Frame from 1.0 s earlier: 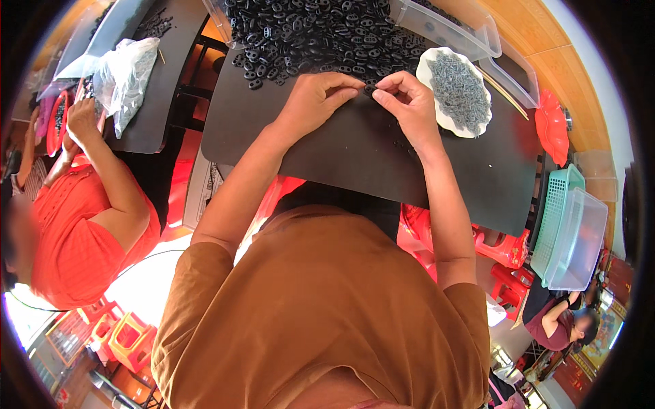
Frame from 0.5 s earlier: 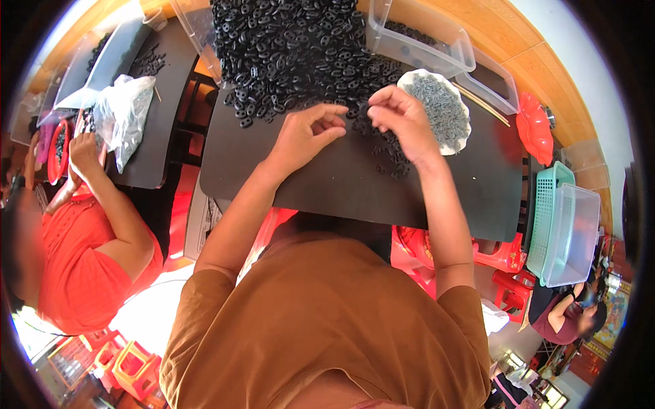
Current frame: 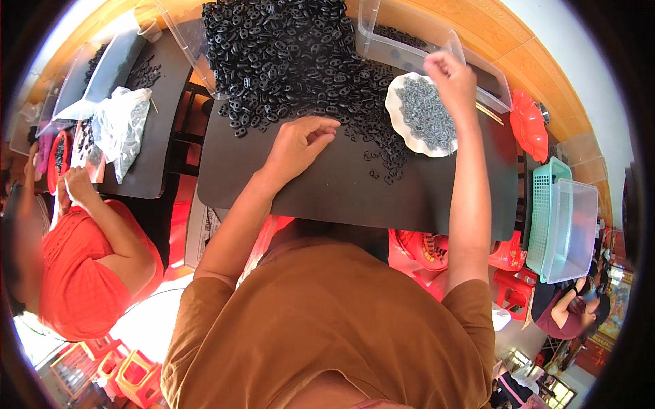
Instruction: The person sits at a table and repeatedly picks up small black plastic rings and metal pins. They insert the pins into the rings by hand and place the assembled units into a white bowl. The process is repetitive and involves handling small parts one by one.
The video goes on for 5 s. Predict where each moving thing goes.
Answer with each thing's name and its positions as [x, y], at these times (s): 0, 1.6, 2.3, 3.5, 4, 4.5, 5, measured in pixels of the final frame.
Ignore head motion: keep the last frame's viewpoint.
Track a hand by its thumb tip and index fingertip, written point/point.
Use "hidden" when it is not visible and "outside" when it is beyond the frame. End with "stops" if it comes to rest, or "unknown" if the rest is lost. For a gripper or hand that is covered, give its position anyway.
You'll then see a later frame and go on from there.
black plastic ring: hidden hidden [331, 128] [347, 136] [351, 123] [352, 130] [352, 133]
small metal pin: hidden hidden [377, 110] [370, 111] [352, 121] hidden hidden
left hand: [329, 136]/[336, 123] [313, 134]/[312, 126] [325, 133]/[325, 126] [341, 141]/[342, 134] [348, 130]/[347, 119] [349, 133]/[354, 123] [347, 134]/[349, 129]
right hand: [426, 67]/[424, 61] [425, 105]/[420, 98] [379, 116]/[380, 111] [375, 113]/[372, 109] [356, 124]/[354, 120] [353, 128]/[358, 122] [350, 129]/[356, 127]

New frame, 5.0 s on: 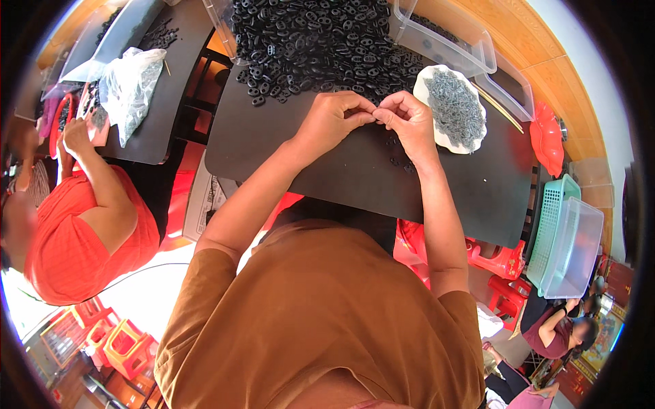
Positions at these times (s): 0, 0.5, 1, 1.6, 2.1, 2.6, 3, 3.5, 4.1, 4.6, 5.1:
left hand: [370, 116]/[372, 111] [369, 106]/[370, 105] [366, 104]/[366, 104] [365, 105]/[366, 105] [365, 108]/[365, 106] [364, 108]/[364, 107] [364, 109]/[364, 108] [362, 110]/[364, 108] [364, 109]/[364, 108] [364, 108]/[367, 105] [363, 108]/[364, 100]

